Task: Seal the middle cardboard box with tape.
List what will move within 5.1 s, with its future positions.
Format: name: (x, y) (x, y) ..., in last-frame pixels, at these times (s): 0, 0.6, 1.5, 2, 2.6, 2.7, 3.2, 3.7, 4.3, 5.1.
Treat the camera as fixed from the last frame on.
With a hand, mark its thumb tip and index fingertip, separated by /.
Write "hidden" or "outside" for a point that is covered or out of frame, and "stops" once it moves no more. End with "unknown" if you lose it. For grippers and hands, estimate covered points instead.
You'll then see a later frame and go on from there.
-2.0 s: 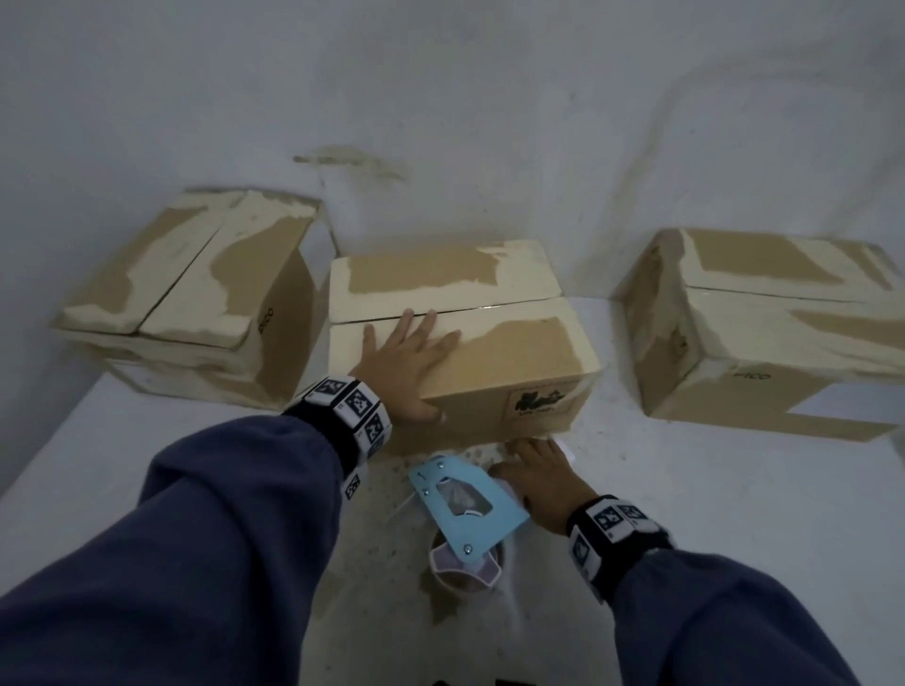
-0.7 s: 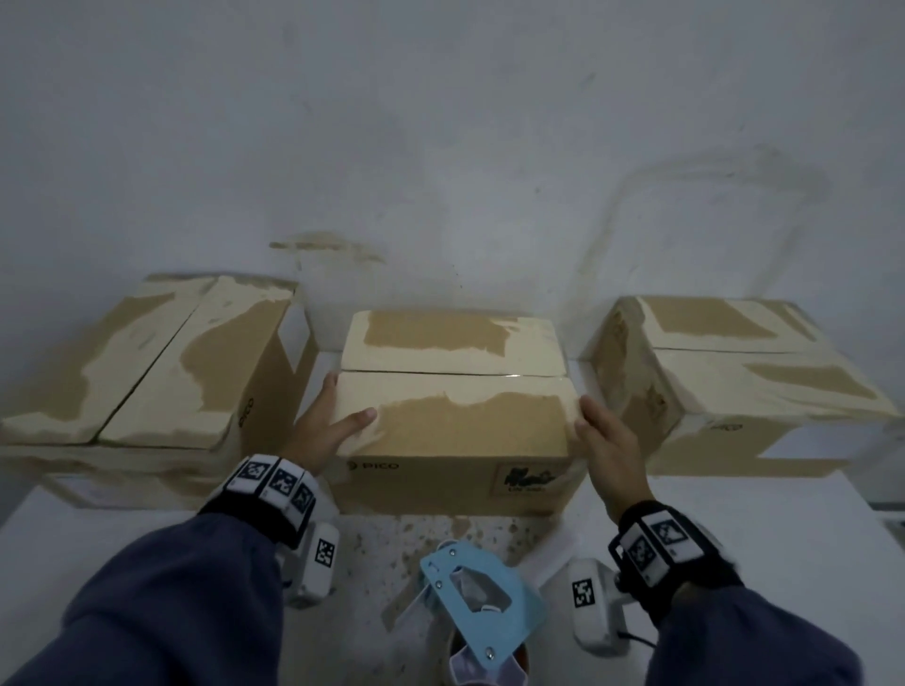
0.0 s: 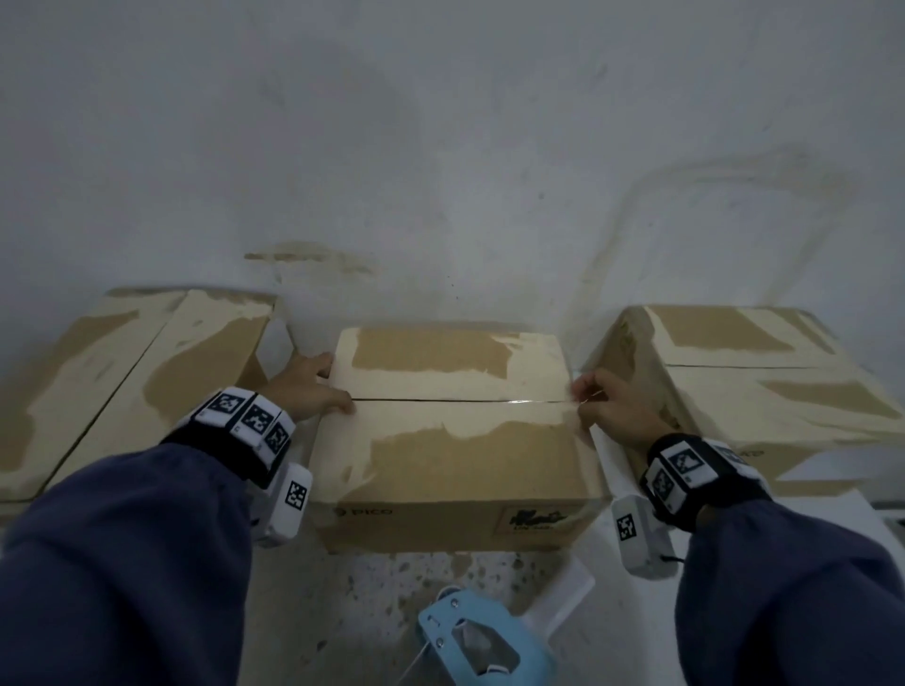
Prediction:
cardboard box with black logo stamp: (452, 436) (458, 433) (461, 433) (459, 435) (455, 437) (454, 438) (457, 412) (461, 420) (467, 429) (469, 433)
left hand: (360, 408)/(341, 371) (344, 333)/(343, 340) (350, 332)/(353, 340) (360, 350)/(361, 344) (339, 401)/(334, 385) (336, 411)/(331, 389) (333, 376)/(357, 375) (335, 453)/(335, 437) (316, 459)/(319, 475) (334, 438)/(337, 492)
right hand: (581, 417)/(573, 398) (563, 344)/(555, 340) (556, 340)/(546, 334) (550, 348)/(549, 372) (575, 423)/(564, 399) (576, 429)/(565, 405) (581, 399)/(560, 401) (580, 460)/(574, 445) (608, 489)/(601, 488) (616, 486)/(596, 480)

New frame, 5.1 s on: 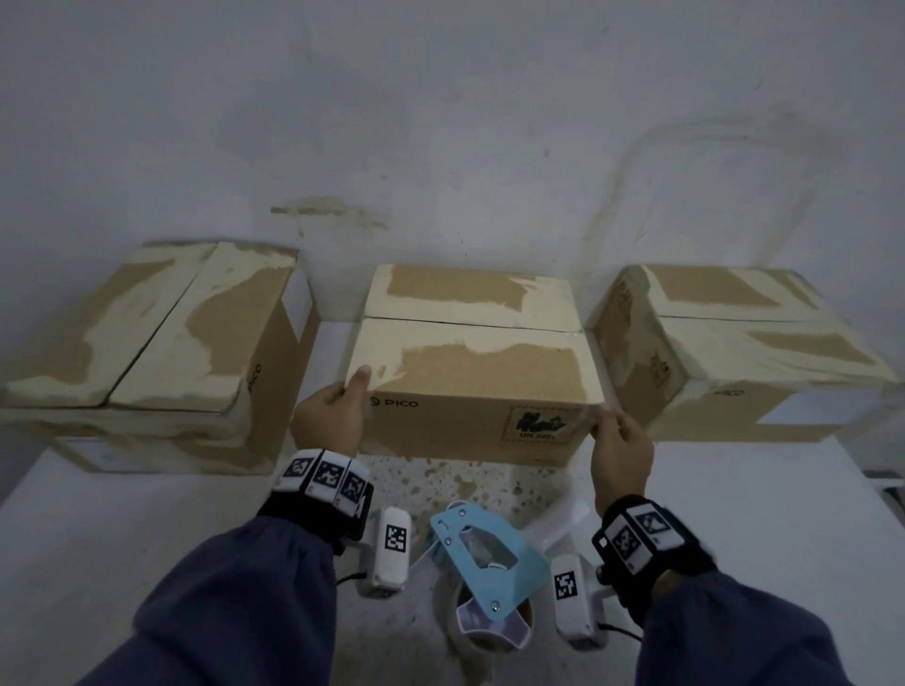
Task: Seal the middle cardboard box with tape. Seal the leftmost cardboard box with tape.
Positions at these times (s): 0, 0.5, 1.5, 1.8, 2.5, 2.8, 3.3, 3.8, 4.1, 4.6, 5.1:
cardboard box with black logo stamp: (474, 365) (472, 362) (467, 368) (469, 367) (470, 361) (472, 362) (479, 360) (540, 346) (544, 345) stops
cardboard box with white labels: (170, 356) (170, 356) (170, 356) (170, 356) (170, 356) (170, 356) (170, 356) (170, 356) (170, 356) (170, 356) (202, 356)
left hand: (354, 366)/(356, 413) (364, 379)/(356, 384) (371, 356)/(354, 327) (383, 347)/(375, 325) (457, 360)/(430, 316) (428, 350)/(399, 314) (441, 414)/(413, 320) (511, 392)/(485, 311) (508, 392)/(484, 317) (361, 383)/(344, 306) (171, 427)/(192, 348)
right hand: (605, 414)/(588, 410) (595, 390)/(588, 434) (584, 369)/(584, 358) (579, 353)/(563, 336) (451, 365)/(468, 324) (511, 359)/(532, 324) (489, 427)/(501, 344) (565, 397)/(565, 326) (565, 394)/(566, 326) (380, 387)/(378, 338) (220, 417)/(209, 368)

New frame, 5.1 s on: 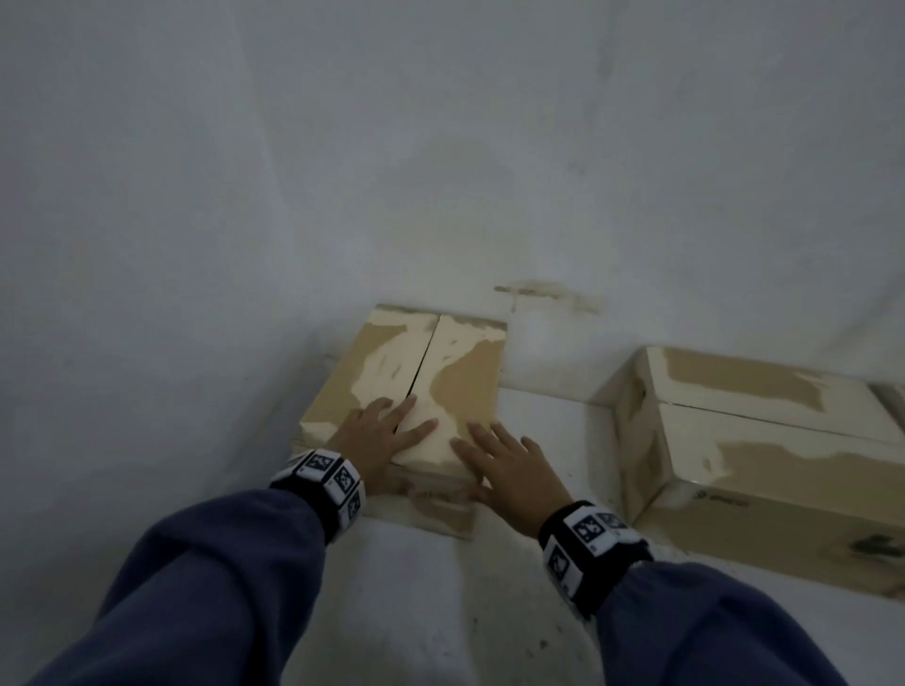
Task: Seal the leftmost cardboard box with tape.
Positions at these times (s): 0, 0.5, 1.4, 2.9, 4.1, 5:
cardboard box with white labels: (410, 410) (454, 456) (523, 525) (524, 553) (488, 510) (502, 539)
blue tape dispenser with tape roll: outside outside (716, 664) (543, 388) (485, 403) (473, 394)
left hand: (416, 485)/(438, 414) (530, 528)/(518, 453) (632, 586)/(588, 508) (469, 402)/(490, 409) (408, 406)/(390, 402) (418, 410)/(420, 410)
right hand: (466, 487)/(455, 436) (589, 511)/(565, 472) outside (550, 467)/(560, 456) (483, 452)/(500, 459) (484, 446)/(496, 451)

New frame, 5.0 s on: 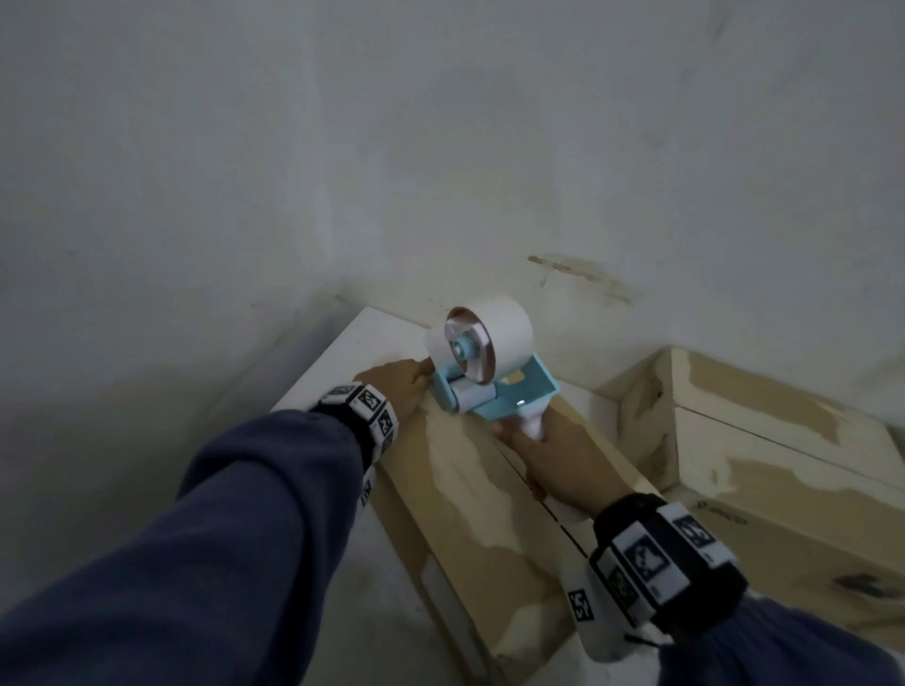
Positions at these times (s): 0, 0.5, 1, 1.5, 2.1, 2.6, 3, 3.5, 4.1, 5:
cardboard box with white labels: (495, 516) (487, 513) (450, 448) (437, 440) (447, 433) (477, 455) (470, 435) (470, 435) (467, 470) (440, 447)
blue tape dispenser with tape roll: (489, 365) (603, 505) (526, 426) (540, 437) (569, 471) (622, 552) (599, 550) (631, 547) (636, 439) (510, 397)
left hand: (427, 371)/(427, 370) (423, 375)/(437, 355) (484, 484)/(444, 380) (498, 505)/(440, 406) (492, 509)/(496, 462) (521, 527)/(519, 437) (528, 485)/(507, 419) (533, 480)/(499, 416) (456, 564)/(490, 466) (412, 369)/(440, 403)
right hand: (495, 422)/(505, 428) (601, 579)/(605, 581) (524, 489)/(534, 515) (545, 498)/(553, 519) (580, 565)/(581, 546) (623, 647)/(631, 621) (592, 636)/(605, 616) (612, 631)/(639, 636) (619, 521)/(644, 525) (493, 479)/(507, 467)

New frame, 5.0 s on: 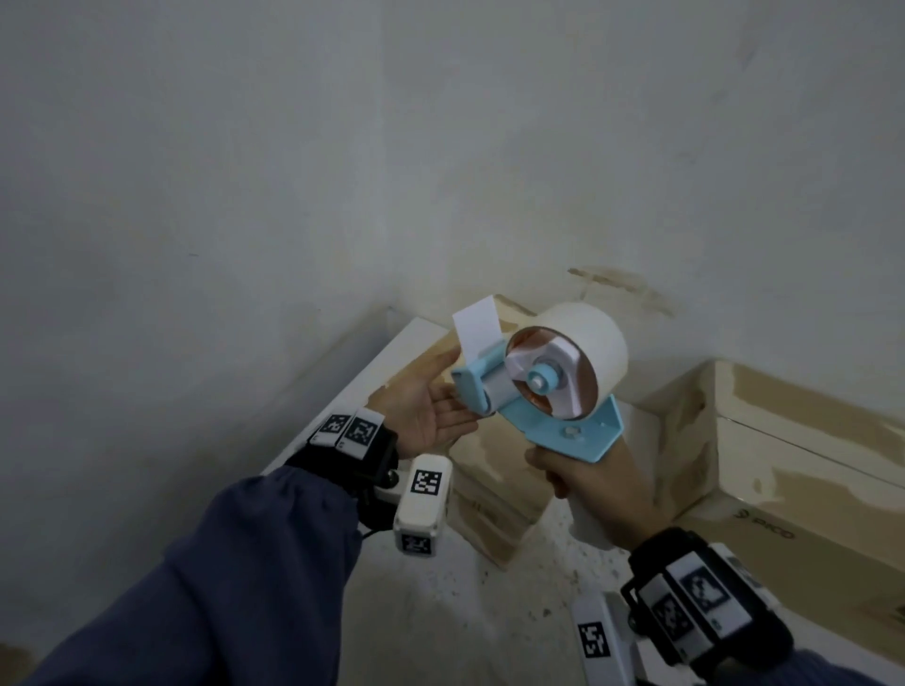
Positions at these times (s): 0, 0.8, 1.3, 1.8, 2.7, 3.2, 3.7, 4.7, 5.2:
cardboard box with white labels: (488, 438) (488, 438) (488, 438) (488, 438) (510, 434) (517, 429) (525, 432) (500, 430) (490, 443)
blue tape dispenser with tape roll: (549, 385) (509, 448) (514, 459) (515, 456) (640, 540) (640, 544) (653, 562) (669, 511) (666, 434)
left hand: (462, 359)/(485, 391) (352, 375)/(356, 381) (363, 394)/(358, 402) (355, 389)/(339, 388) (471, 453)/(417, 380) (534, 503)/(518, 431) (560, 522)/(520, 435) (483, 520)/(498, 445) (531, 501)/(547, 436)
right hand: (532, 457)/(545, 447) (501, 503)/(515, 494) (504, 513)/(522, 505) (499, 511)/(519, 497) (644, 621)/(649, 591) (644, 623)/(657, 601) (675, 651)/(679, 622) (663, 597)/(683, 587) (639, 511)/(655, 505)

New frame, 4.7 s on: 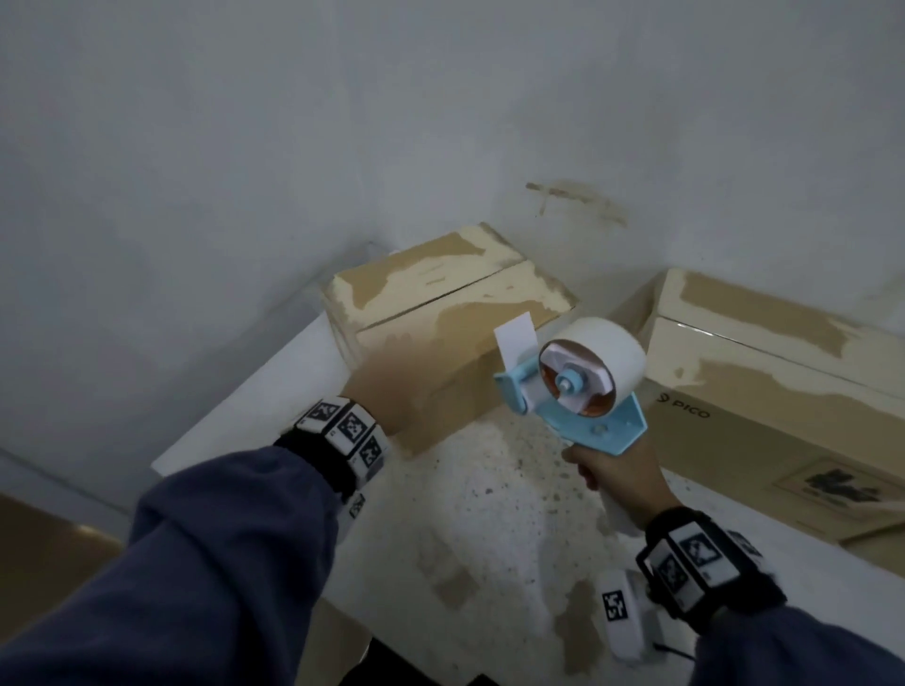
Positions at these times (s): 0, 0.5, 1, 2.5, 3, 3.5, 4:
cardboard box with white labels: (441, 328) (438, 345) (460, 356) (460, 356) (460, 356) (449, 365) (447, 369)
blue tape dispenser with tape roll: (580, 386) (570, 311) (583, 278) hidden hidden (570, 306) (579, 310)
left hand: (420, 402)/(435, 339) (463, 386)/(482, 331) (498, 274)/(491, 310) (528, 252)/(524, 255) unknown
right hand: (570, 459)/(584, 447) (545, 381)/(556, 374) (549, 345)/(561, 341) unknown

